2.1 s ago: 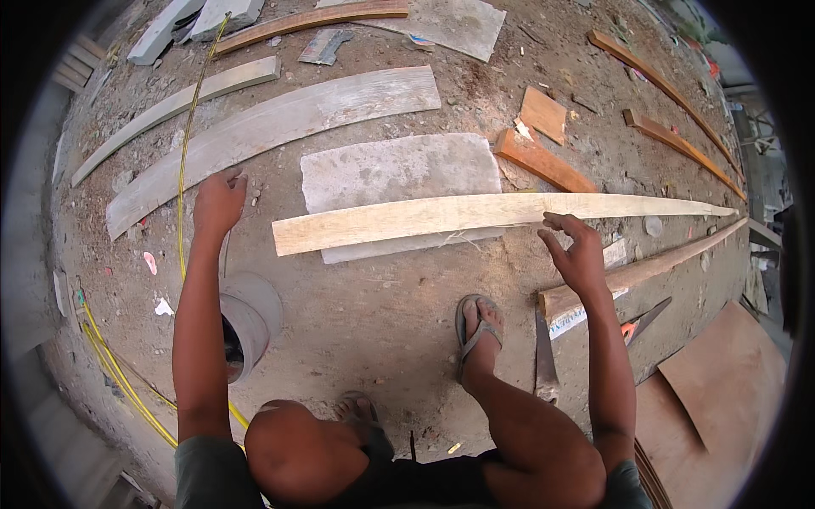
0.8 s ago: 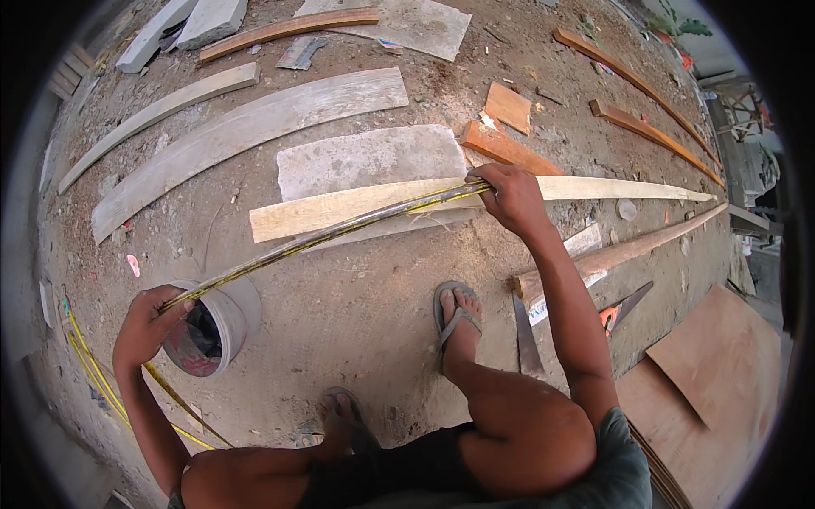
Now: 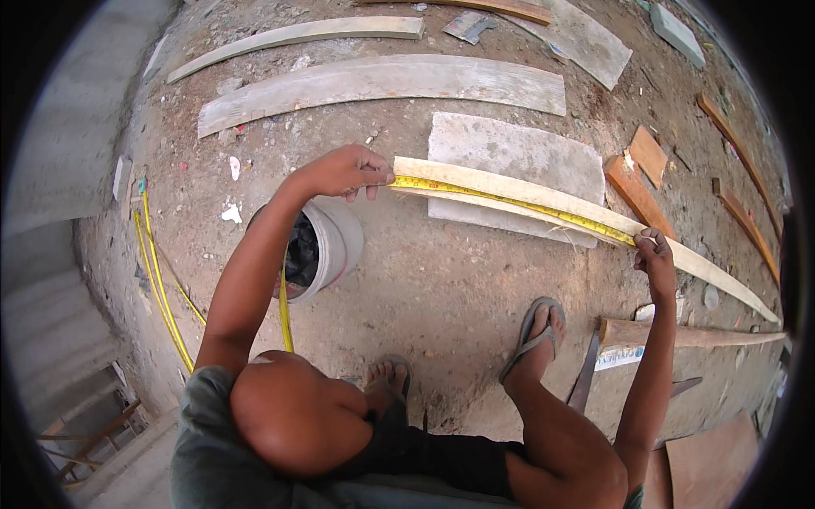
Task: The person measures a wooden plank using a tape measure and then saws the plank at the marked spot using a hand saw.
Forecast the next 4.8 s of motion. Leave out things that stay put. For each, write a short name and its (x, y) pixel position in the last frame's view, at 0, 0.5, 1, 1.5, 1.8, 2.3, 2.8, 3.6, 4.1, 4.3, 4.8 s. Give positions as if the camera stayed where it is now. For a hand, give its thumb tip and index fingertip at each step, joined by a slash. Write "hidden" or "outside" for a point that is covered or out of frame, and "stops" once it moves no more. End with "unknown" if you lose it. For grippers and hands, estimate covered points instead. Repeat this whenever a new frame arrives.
yellow tape measure: (509, 202) (529, 202) (515, 195) (505, 198) (506, 197) (505, 197) (506, 196) (519, 199) (530, 211) (536, 206) (532, 216)
left hand: (392, 179)/(384, 190) (404, 172)/(392, 180) (392, 175)/(385, 185) (381, 177)/(379, 183) (381, 174)/(383, 178) (387, 174)/(384, 180) (385, 177)/(386, 180) (387, 173)/(385, 178) (360, 177)/(355, 182) (354, 175)/(350, 181) (347, 176)/(342, 181)
right hand: (636, 239)/(636, 235) (647, 253)/(647, 244) (639, 240)/(642, 233) (646, 244)/(649, 239) (649, 248)/(651, 241) (651, 250)/(653, 243) (652, 248)/(655, 241) (651, 252)/(654, 246) (643, 256)/(645, 249) (643, 246)/(647, 237) (640, 253)/(645, 245)

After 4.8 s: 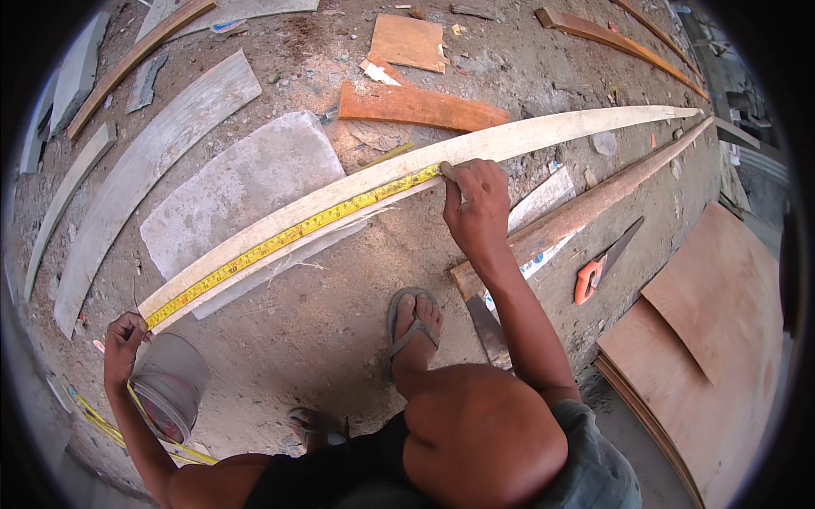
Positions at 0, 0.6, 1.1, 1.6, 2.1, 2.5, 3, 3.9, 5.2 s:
yellow tape measure: (288, 237) (284, 233) (179, 195) (70, 256) (78, 272) (73, 280) (91, 357) stops
long pale wooden plank: (388, 178) (388, 178) (388, 178) (395, 164) (369, 160) (369, 160) (392, 152) (386, 150) (400, 151)
wooden-handled hand saw: (490, 333) (490, 333) (490, 333) (490, 333) (490, 333) (490, 333) (490, 333) (539, 398) (412, 253)
left hand: (144, 324)/(144, 331) (143, 324)/(143, 331) (116, 329)/(122, 334) (90, 337)/(94, 336) (96, 344)/(98, 340) (95, 352)/(93, 347) (186, 217)/(182, 179) (344, 185)/(320, 140) (349, 145)/(326, 145)
right hand: (450, 178)/(447, 168) (447, 174)/(443, 166) (463, 146)/(453, 99) (460, 166)/(444, 129) (433, 162)/(410, 125) (429, 164)/(408, 125) (546, 268)/(549, 263) (554, 435)/(554, 439) (430, 325)/(435, 333)

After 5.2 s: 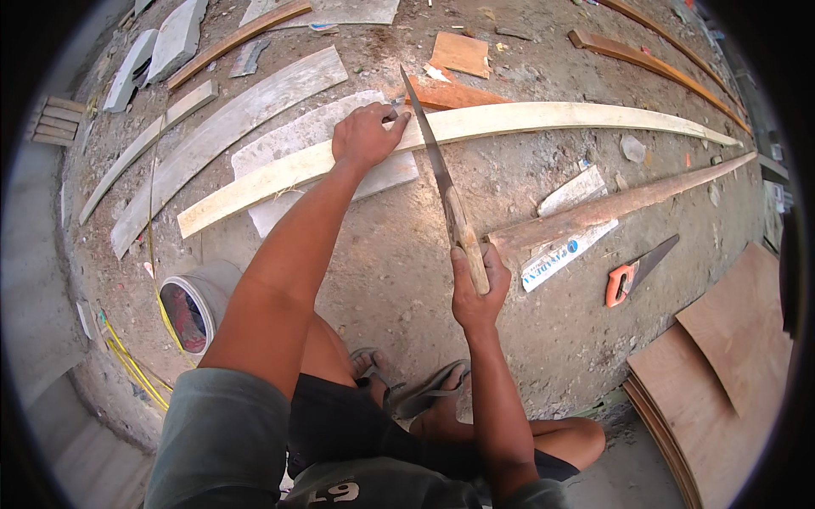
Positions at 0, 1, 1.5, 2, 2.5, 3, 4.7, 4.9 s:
wooden-handled hand saw: (447, 191) (444, 188) (449, 202) (450, 208) (448, 215) (447, 217) (447, 214) (437, 183)
right hand: (455, 249)/(459, 261) (456, 251)/(463, 263) (457, 267)/(461, 282) (455, 268)/(463, 280) (458, 280)/(459, 292) (452, 276)/(460, 290) (454, 272)/(463, 286) (444, 244)/(454, 257)

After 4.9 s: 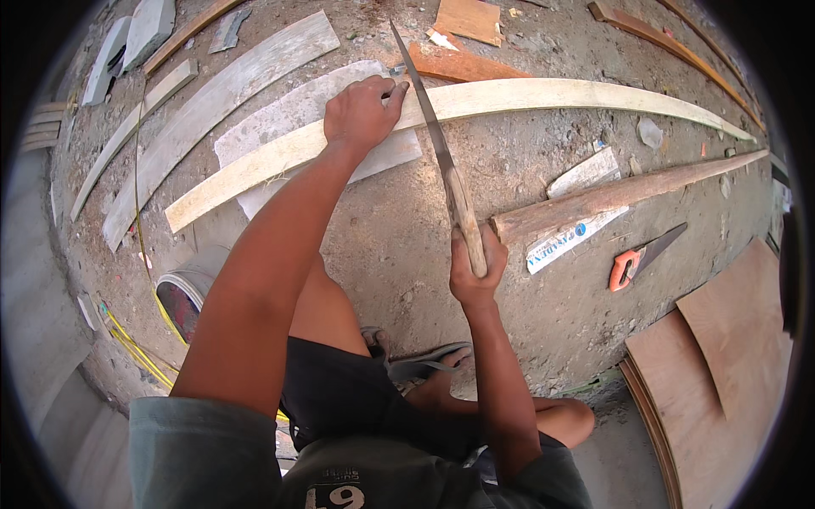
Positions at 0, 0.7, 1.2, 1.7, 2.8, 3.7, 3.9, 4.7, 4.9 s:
wooden-handled hand saw: (447, 165) (435, 98) (453, 175) (447, 163) (464, 223) (454, 190) (453, 167) (452, 201) (453, 178)
right hand: (453, 233)/(463, 248) (464, 170)/(476, 140) (467, 244)/(475, 205) (461, 223)/(466, 184) (483, 294)/(489, 248) (476, 272)/(482, 226) (474, 235)/(478, 192) (467, 280)/(478, 243) (464, 249)/(473, 211)

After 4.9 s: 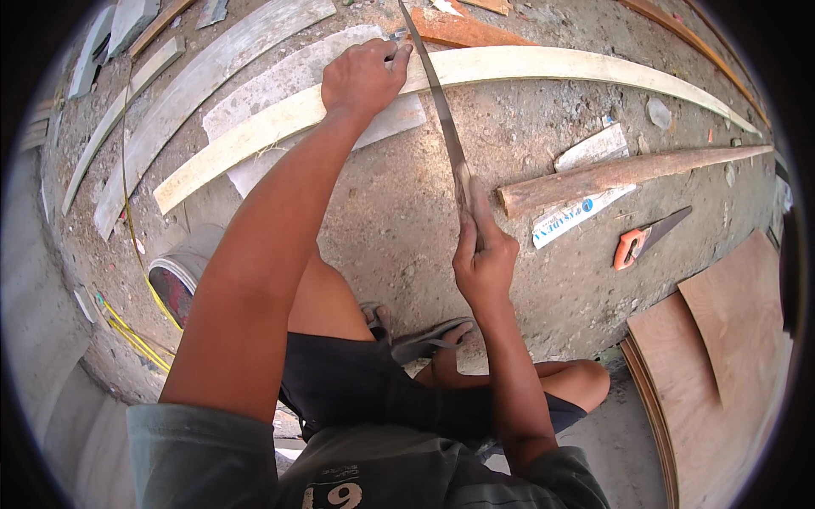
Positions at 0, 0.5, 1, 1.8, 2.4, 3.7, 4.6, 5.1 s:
wooden-handled hand saw: (453, 146) (456, 146) (453, 127) (465, 210) (455, 139) (464, 200) (457, 186) (462, 187)
left hand: (408, 50)/(390, 52) (412, 45)/(393, 46) (415, 42)/(394, 45) (397, 49)/(377, 52) (405, 48)/(391, 49) (395, 51)/(377, 54) (398, 54)/(379, 60) (392, 51)/(373, 56)
right hand: (465, 221)/(474, 180) (465, 218)/(471, 180) (465, 195)/(471, 156) (475, 277)/(488, 241) (470, 213)/(478, 172) (480, 279)/(489, 243) (469, 276)/(478, 240) (475, 276)/(486, 239)

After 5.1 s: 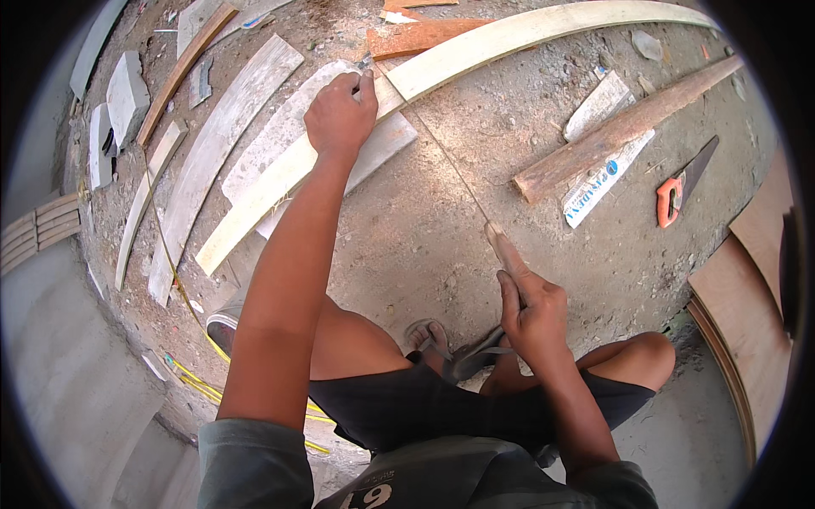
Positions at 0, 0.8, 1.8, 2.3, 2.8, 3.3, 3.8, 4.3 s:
wooden-handled hand saw: (465, 187) (420, 113) (449, 175) (463, 189) (468, 201) (470, 200) (471, 197) (457, 168)
right hand: (504, 273)/(500, 233) (455, 179)/(447, 140) (487, 252)/(481, 206) (502, 269)/(499, 225) (504, 280)/(500, 239) (505, 272)/(501, 229) (505, 266)/(500, 225) (491, 236)/(484, 195)

